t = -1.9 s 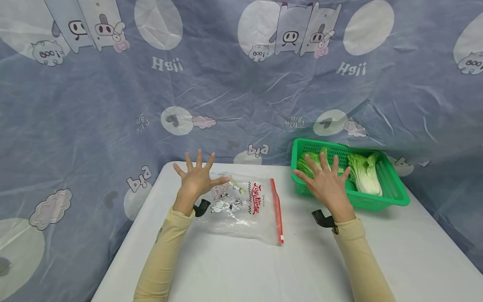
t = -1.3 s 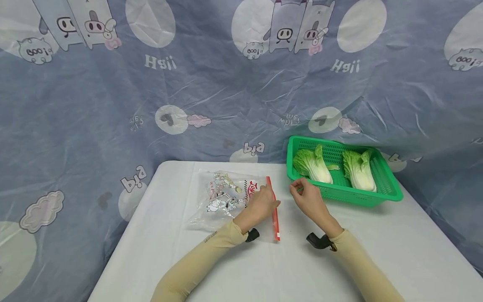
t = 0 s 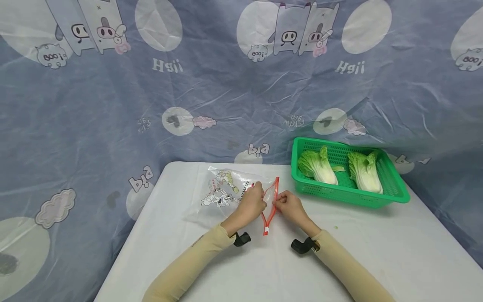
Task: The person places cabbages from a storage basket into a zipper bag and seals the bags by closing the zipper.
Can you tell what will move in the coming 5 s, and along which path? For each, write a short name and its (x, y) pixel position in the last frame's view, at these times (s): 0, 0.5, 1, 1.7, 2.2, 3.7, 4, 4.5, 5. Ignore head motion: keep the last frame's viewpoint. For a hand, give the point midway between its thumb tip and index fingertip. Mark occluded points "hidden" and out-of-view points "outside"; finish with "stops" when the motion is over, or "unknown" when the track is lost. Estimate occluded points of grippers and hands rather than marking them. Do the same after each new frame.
napa cabbage: (318, 166) (318, 166) (318, 166) (318, 166) (315, 166) (327, 148) (328, 143) (300, 154) (277, 174)
left hand: (267, 199) (248, 176) (249, 179) (258, 188) (261, 194) (261, 189) (260, 186) stops
right hand: (281, 202) (279, 198) (278, 195) (328, 168) (329, 175) (340, 154) (336, 152) (307, 163) (283, 184)

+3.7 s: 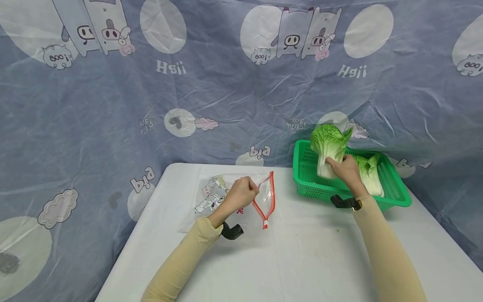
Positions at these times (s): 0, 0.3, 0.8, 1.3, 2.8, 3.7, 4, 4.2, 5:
clear zipper bag with red seal: (230, 201) (231, 200) (231, 199) (231, 198) (235, 201) (238, 204) (243, 202) stops
napa cabbage: (329, 150) (330, 146) (303, 157) (280, 176) (273, 202) (272, 210) (274, 207) (279, 205) (272, 206)
left hand: (263, 191) (262, 188) (262, 187) (261, 185) (261, 181) (266, 186) (267, 189) (270, 192) (276, 194)
right hand: (341, 157) (338, 155) (309, 166) (285, 186) (279, 211) (279, 211) (285, 203) (288, 198) (277, 205)

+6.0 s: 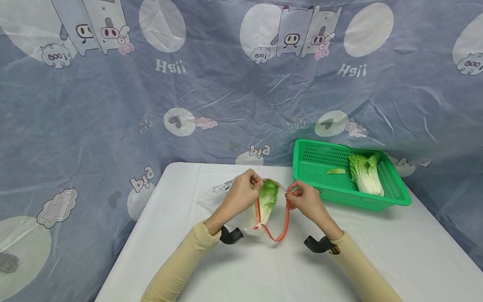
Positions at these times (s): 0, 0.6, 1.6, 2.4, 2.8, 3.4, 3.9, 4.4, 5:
clear zipper bag with red seal: (247, 204) (254, 201) (266, 185) (265, 171) (263, 171) (240, 172) (238, 190) (244, 196) (246, 197)
napa cabbage: (265, 206) (266, 204) (268, 181) (263, 173) (262, 176) (237, 178) (236, 189) (243, 192) (243, 194)
left hand: (267, 184) (260, 193) (246, 177) (245, 154) (243, 153) (223, 156) (249, 197) (272, 186) (278, 190)
right hand: (292, 194) (298, 181) (306, 170) (303, 160) (303, 156) (279, 159) (280, 165) (293, 177) (364, 170)

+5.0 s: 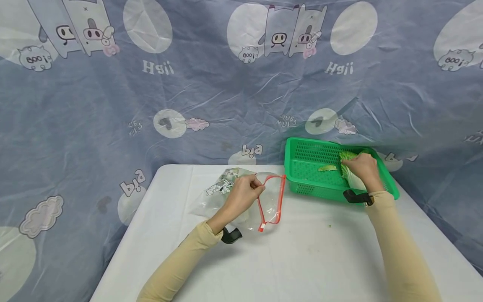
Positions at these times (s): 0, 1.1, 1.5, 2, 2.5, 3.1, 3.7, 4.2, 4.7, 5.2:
napa cabbage: (355, 172) (349, 168) (350, 165) (351, 152) (328, 153) (294, 175) (277, 195) (269, 203) (267, 205) (263, 203)
right hand: (354, 167) (364, 174) (359, 173) (358, 160) (335, 159) (301, 183) (281, 198) (272, 208) (271, 208) (264, 200)

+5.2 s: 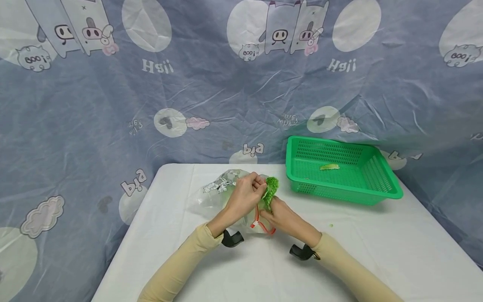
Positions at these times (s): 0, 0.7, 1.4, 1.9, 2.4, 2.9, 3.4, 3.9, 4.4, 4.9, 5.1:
clear zipper bag with red seal: (233, 200) (233, 199) (231, 205) (232, 206) (240, 203) (252, 198) (260, 192) (262, 187) (253, 173) (241, 174) (233, 167)
napa cabbage: (231, 196) (231, 196) (231, 196) (231, 196) hidden hidden hidden (251, 190) (240, 186) (232, 196) (222, 184)
napa cabbage: (264, 203) (260, 204) (255, 211) (254, 211) (257, 206) (260, 197) (270, 193) (274, 187) (261, 170) (244, 167) (237, 161)
left hand: (270, 186) (270, 184) (270, 187) (269, 187) (263, 181) (257, 173) (261, 217) (257, 203) (235, 169) (206, 144) (199, 139)
right hand: (265, 199) (262, 198) (262, 211) (274, 198) (279, 185) (288, 176) (297, 171) (301, 166) (297, 161) (290, 151) (286, 152)

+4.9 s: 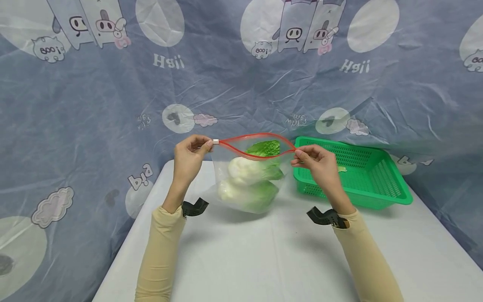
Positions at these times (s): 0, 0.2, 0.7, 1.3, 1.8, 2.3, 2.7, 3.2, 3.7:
clear zipper bag with red seal: (251, 174) (243, 166) (243, 173) (245, 185) (250, 190) (249, 191) (244, 189) (238, 176) (217, 163)
napa cabbage: (248, 196) (237, 184) (231, 189) (238, 199) (239, 203) (238, 205) (237, 209) (228, 194) (205, 176)
napa cabbage: (254, 166) (247, 160) (249, 170) (258, 188) (259, 190) (260, 191) (254, 189) (242, 171) (221, 160)
left hand: (217, 142) (210, 137) (238, 149) (261, 167) (259, 165) (254, 164) (224, 146) (206, 137) (195, 133)
right hand: (302, 152) (296, 152) (285, 153) (264, 171) (263, 169) (265, 173) (287, 174) (291, 162) (268, 152)

